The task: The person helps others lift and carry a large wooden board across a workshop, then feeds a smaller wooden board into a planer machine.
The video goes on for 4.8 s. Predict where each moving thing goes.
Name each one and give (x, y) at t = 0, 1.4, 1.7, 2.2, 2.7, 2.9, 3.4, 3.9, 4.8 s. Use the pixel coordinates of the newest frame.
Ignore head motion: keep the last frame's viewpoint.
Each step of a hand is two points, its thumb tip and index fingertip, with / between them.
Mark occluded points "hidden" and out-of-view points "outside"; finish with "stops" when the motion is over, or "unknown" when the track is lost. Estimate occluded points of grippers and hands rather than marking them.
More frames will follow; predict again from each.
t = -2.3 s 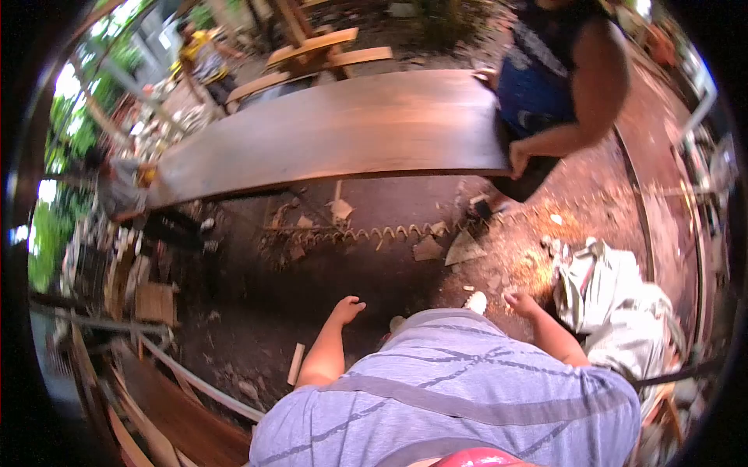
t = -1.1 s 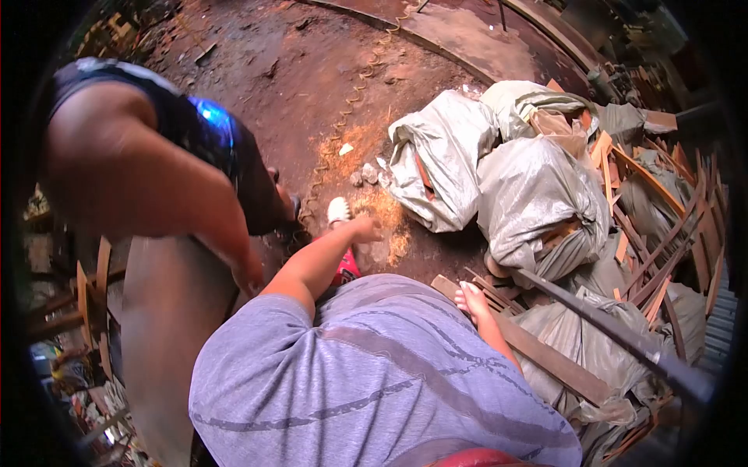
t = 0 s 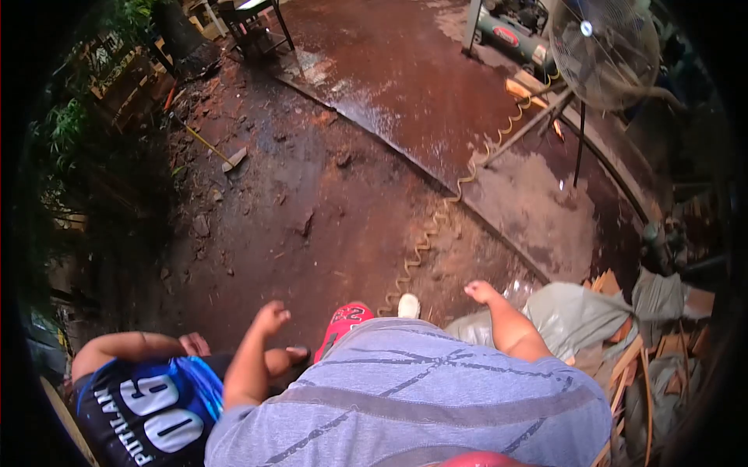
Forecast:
left hand: (288, 314)/(283, 310) (307, 53)/(307, 55) (331, 14)/(328, 18) outside outside outside outside outside outside
right hand: (463, 290)/(466, 288) (417, 20)/(422, 25) outside (426, 1)/(426, 5) outside outside outside outside outside

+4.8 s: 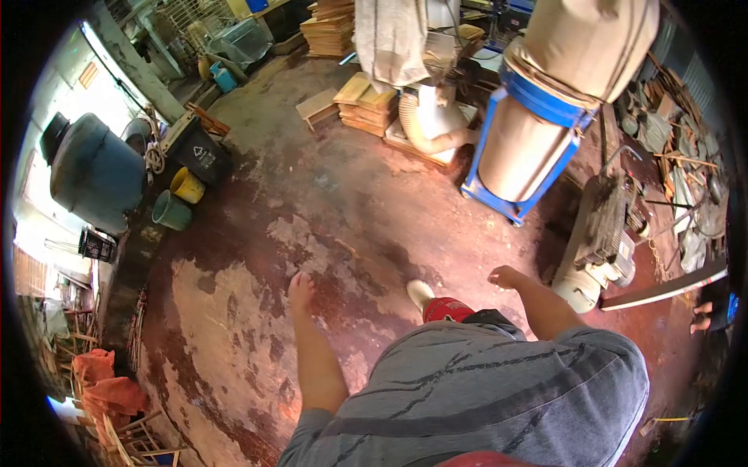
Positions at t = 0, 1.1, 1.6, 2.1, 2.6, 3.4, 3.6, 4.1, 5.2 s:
left hand: (303, 274)/(305, 272) (249, 204)/(250, 208) (227, 163)/(229, 167) (224, 153)/(225, 157) (214, 106)/(214, 107) (237, 81)/(236, 83) (246, 68)/(247, 69) (271, 41)/(271, 42) (325, 13)/(325, 14)
right hand: (488, 281)/(490, 279) (335, 129)/(341, 130) (309, 120)/(312, 123) (268, 85)/(270, 86) (281, 80)/(283, 81) (275, 42)/(278, 43) (283, 50)/(287, 52) (291, 38)/(293, 42) (327, 20)/(325, 23)

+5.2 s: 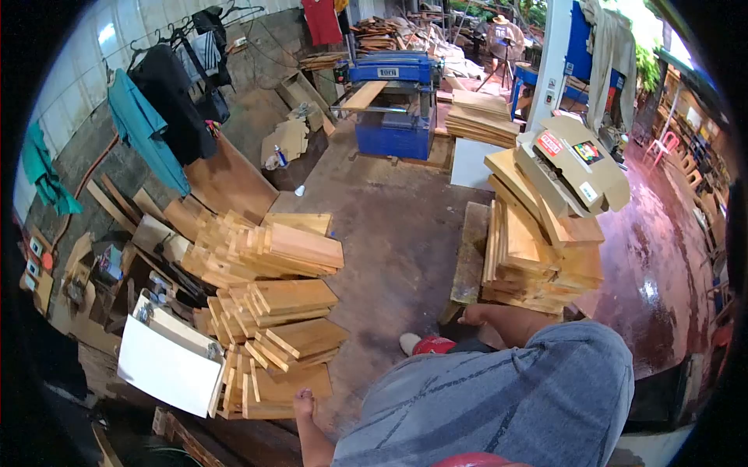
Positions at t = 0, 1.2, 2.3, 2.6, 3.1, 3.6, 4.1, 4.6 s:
left hand: (309, 391)/(311, 391) (328, 243)/(327, 245) (334, 136)/(331, 137) (349, 98)/(347, 94) (354, 98)/(353, 94) stops
right hand: (458, 321)/(469, 322) (444, 223)/(451, 230) (427, 130)/(427, 135) (412, 106)/(415, 108) stops

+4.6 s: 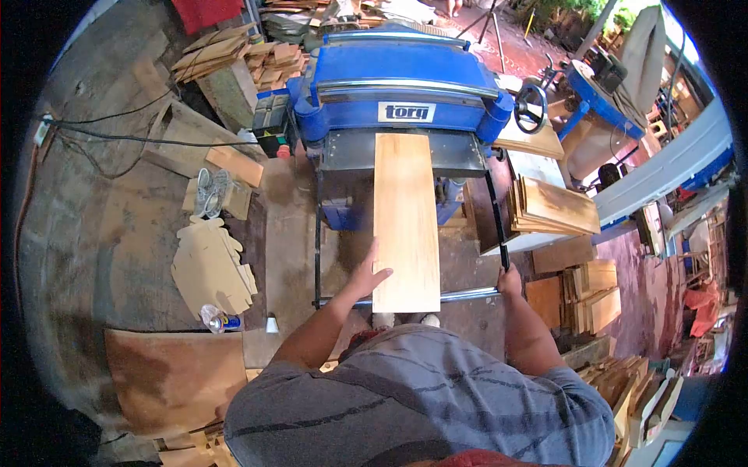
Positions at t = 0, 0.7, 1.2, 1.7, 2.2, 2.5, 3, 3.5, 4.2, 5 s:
left hand: (391, 271)/(373, 239) (393, 268)/(377, 236) (392, 267)/(376, 237) (330, 199)/(320, 189) (302, 154)/(292, 142) (299, 160)/(292, 152) (298, 160)/(291, 155) (303, 171)/(293, 159) (323, 254)/(317, 256) (324, 254)/(318, 256)

